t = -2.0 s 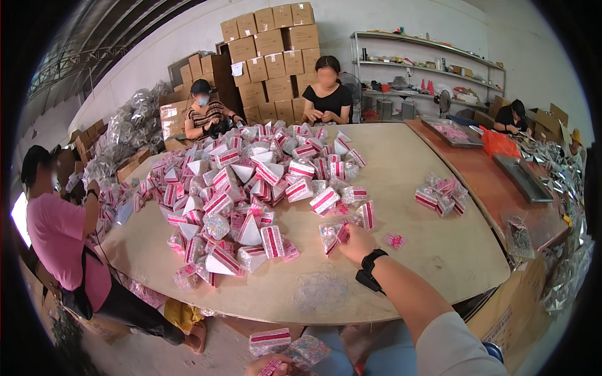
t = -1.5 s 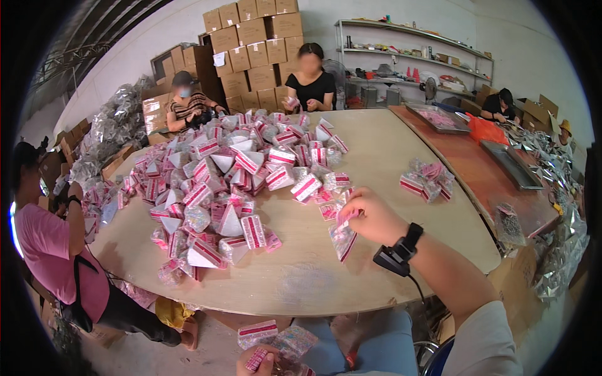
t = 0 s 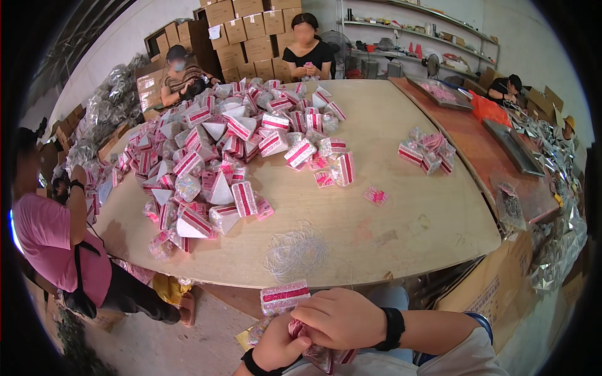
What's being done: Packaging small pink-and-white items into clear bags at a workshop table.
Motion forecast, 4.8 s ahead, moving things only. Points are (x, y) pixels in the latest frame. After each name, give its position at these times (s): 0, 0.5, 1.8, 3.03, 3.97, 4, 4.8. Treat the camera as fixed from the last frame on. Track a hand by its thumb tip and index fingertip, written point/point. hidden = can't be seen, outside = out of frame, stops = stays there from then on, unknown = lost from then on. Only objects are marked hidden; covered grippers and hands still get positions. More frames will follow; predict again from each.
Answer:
bunch of bagged pink-and-white cake-slice toys: (299, 327) (314, 339) (314, 325) (329, 327) (335, 317) (335, 316) (354, 342)
left hand: (306, 340)/(312, 317) (330, 360)/(332, 333) (315, 328)/(316, 310) (324, 343)/(334, 326) (329, 354)/(347, 345) (331, 353)/(348, 344) (360, 345)/(359, 332)
right hand: (309, 331)/(302, 317) (326, 336)/(321, 327) (342, 324)/(339, 307) (344, 335)/(346, 324) (348, 351)/(351, 341) (347, 353)/(350, 344) (365, 336)/(369, 323)

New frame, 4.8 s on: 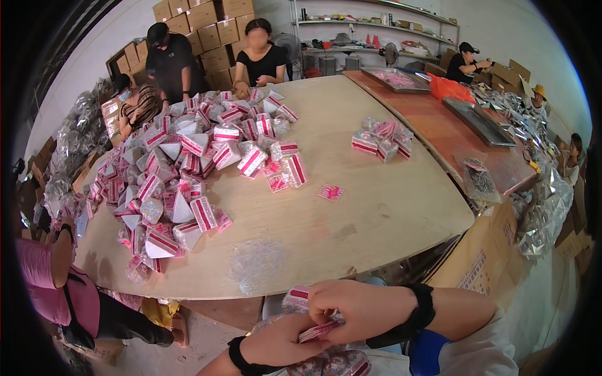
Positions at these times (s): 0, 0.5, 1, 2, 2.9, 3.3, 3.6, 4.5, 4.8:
bunch of bagged pink-and-white cake-slice toys: (320, 343) (323, 344) (316, 338) (278, 314) (271, 326) (253, 347) (257, 348) (303, 334) (303, 342)
thin white string: hidden hidden hidden hidden hidden (317, 290) (312, 290) (300, 318) (287, 319)
left hand: (327, 345)/(327, 332) (324, 346)/(333, 333) (318, 341)/(330, 327) (308, 362)/(315, 349) (303, 366)/(308, 353) (251, 362)/(252, 363) (258, 359)/(259, 356) (292, 319)/(298, 322) (293, 319)/(300, 315)
right hand: (328, 336)/(328, 323) (326, 336)/(331, 324) (315, 332)/(320, 319) (306, 364)/(309, 355) (302, 368)/(307, 360) (327, 291)/(315, 285) (326, 292)/(313, 290) (305, 321)/(321, 322) (296, 329)/(314, 324)

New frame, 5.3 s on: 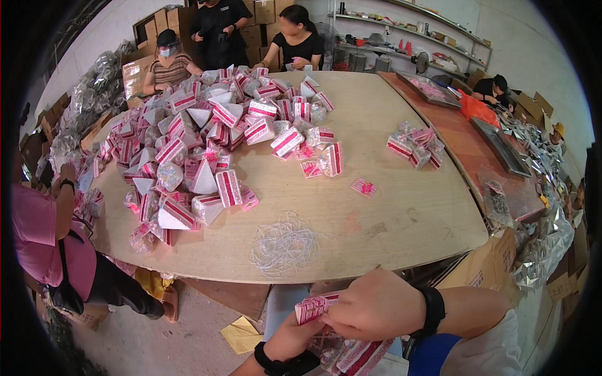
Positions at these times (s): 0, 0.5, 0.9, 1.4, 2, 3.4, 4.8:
bunch of bagged pink-and-white cake-slice toys: (337, 342) (341, 345) (342, 346) (342, 349) (315, 326) (388, 271) (378, 228)
thin white string: hidden hidden hidden hidden hidden (385, 220) (388, 204)
left hand: (323, 319)/(330, 306) (327, 319)/(335, 311) (329, 321)/(338, 316) (329, 325)/(338, 316) (333, 345)/(333, 338) (383, 210)/(381, 216) (371, 215)/(375, 212)
right hand: (338, 324)/(350, 318) (342, 323)/(356, 317) (353, 325)/(359, 320) (350, 330)/(358, 324) (352, 331)/(356, 322) (408, 235)/(400, 225) (407, 201)/(399, 197)

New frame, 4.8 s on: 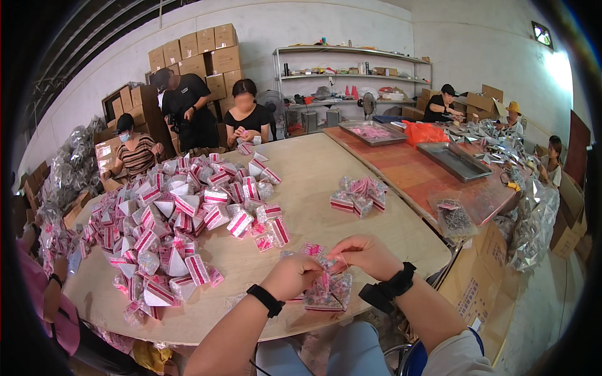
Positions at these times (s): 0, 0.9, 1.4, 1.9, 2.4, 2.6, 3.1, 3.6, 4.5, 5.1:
thin white string: (325, 262) (308, 261) (306, 271) (308, 279) (308, 278) (309, 280) (307, 267) (321, 261) (329, 262) (331, 262)
left hand: (315, 274)/(319, 270) (302, 273)/(307, 270) (302, 271)/(307, 271) (308, 290)/(314, 289) (310, 292)/(313, 293) (309, 292)/(315, 291) (296, 259)/(298, 252) (318, 261)/(317, 250) (326, 266)/(328, 254) (327, 265)/(329, 253)
right hand: (340, 256)/(332, 255) (312, 258)/(308, 263) (312, 275)/(309, 274) (309, 274)/(300, 274) (312, 274)/(304, 278) (310, 276)/(304, 278) (317, 273)/(315, 270) (327, 270)/(324, 267) (335, 266)/(329, 267) (338, 265)/(327, 263)

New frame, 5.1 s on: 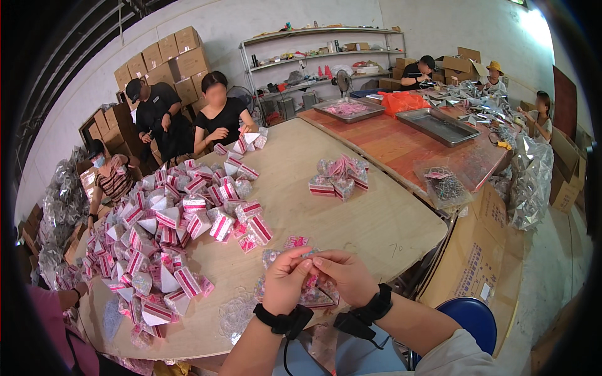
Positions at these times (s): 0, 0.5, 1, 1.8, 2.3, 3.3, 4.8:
bunch of bagged pink-and-white cake-slice toys: (312, 286) (313, 286) (315, 285) (306, 279) (307, 246) (289, 260) (288, 259)
thin white string: (310, 257) (312, 256) (318, 254) (327, 226) (320, 233) (276, 281) (299, 294)
left hand: (307, 261)/(308, 247) (309, 261)/(312, 249) (314, 261)/(316, 252) (272, 234)/(275, 249) (285, 221)/(275, 203) (258, 276)/(254, 277) (304, 279)/(290, 285)
right hand: (318, 259)/(307, 258) (319, 261)/(311, 259) (326, 251)/(321, 252) (396, 181)/(393, 188) (352, 215)/(351, 218) (290, 289)/(290, 286) (302, 302)/(300, 301)

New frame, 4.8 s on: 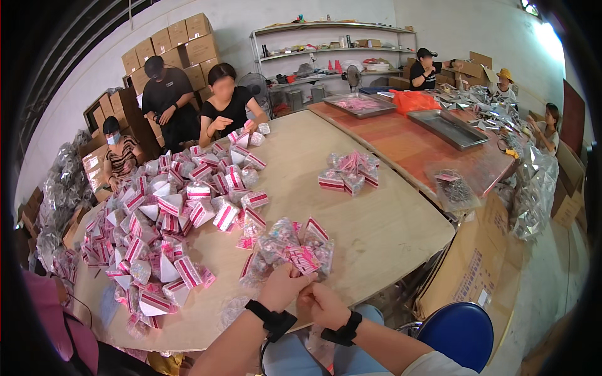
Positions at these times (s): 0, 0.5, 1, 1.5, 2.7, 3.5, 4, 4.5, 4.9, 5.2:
bunch of bagged pink-and-white cake-slice toys: (292, 252) (312, 252) (313, 252) (317, 250) (371, 200) (383, 199) stops
thin white string: (303, 290) (311, 281) (307, 278) hidden hidden hidden hidden hidden hidden hidden
left hand: (309, 274)/(294, 280) (306, 275)/(307, 280) (299, 276)/(299, 275) (297, 252)/(293, 255) (294, 333)/(294, 306) outside outside outside outside outside
right hand: (305, 298)/(303, 297) (317, 282)/(314, 283) (313, 284)/(307, 280) (307, 259)/(306, 245) (391, 176)/(392, 171) (428, 336)/(439, 317) (418, 326)/(426, 317) (418, 325)/(424, 319) (420, 323)/(426, 319) (422, 321)/(426, 319)

